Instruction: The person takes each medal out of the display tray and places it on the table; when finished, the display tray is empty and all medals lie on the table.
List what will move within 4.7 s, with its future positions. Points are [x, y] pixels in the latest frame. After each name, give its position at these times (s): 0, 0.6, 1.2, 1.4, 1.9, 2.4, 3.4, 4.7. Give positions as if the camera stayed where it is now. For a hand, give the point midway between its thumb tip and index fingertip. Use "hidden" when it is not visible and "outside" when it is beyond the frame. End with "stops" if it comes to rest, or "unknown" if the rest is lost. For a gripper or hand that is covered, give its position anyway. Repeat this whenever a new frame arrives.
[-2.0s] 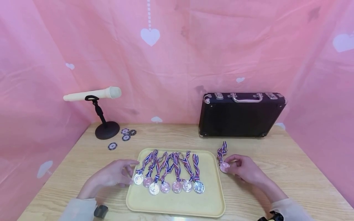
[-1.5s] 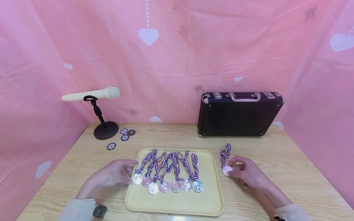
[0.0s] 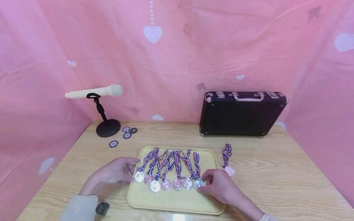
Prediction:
silver medal with striped ribbon: [199, 183] [201, 181] [206, 172] [208, 168] [227, 147] [241, 164] [239, 170] [239, 170]
right hand: [205, 186] [207, 185] [212, 176] [215, 171] [234, 149] [246, 167] [247, 171] [199, 183]

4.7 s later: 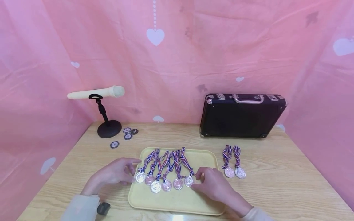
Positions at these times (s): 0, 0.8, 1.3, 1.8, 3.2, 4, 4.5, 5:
silver medal with striped ribbon: [189, 180] [196, 177] [201, 174] [204, 168] [264, 137] [252, 171] stops
right hand: [199, 184] [202, 180] [206, 178] [208, 170] [268, 139] [256, 173] [254, 164] [201, 178]

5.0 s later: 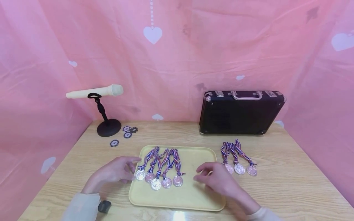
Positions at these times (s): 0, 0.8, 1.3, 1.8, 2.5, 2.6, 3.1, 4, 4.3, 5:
bronze medal with striped ribbon: [178, 179] [181, 179] [185, 176] [188, 173] [199, 158] [204, 154] [234, 146] [265, 165] [263, 167] [261, 169]
right hand: [201, 175] [189, 181] [190, 179] [192, 176] [202, 159] [207, 155] [238, 148] [270, 166] [268, 169] [268, 169]

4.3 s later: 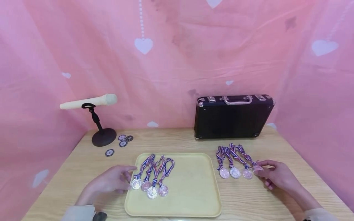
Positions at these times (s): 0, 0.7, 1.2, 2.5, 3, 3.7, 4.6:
bronze medal with striped ribbon: [163, 189] [163, 189] [163, 189] [165, 186] [171, 185] [189, 170] [248, 154]
right hand: [263, 170] [262, 170] [230, 162] [170, 188] [175, 188] [191, 171] [251, 155]

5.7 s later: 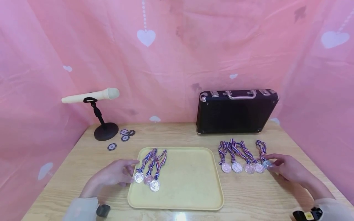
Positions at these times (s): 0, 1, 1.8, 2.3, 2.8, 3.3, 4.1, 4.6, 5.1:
gold medal with striped ribbon: [155, 184] [155, 184] [155, 184] [154, 182] [157, 181] [166, 177] [198, 155] [246, 139] [260, 150]
right hand: [272, 163] [217, 155] [164, 183] [161, 185] [164, 184] [170, 180] [202, 153] [249, 139] unknown

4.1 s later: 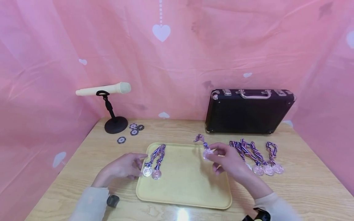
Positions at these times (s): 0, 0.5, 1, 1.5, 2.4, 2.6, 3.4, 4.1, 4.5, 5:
gold medal with striped ribbon: [208, 153] [259, 140] [274, 152] [286, 162] [288, 168] stops
bronze medal with striped ribbon: [157, 173] [157, 173] [157, 173] [157, 173] [157, 173] [157, 173] [157, 173] [159, 172] [164, 171] [188, 152]
right hand: [212, 152] [262, 141] unknown

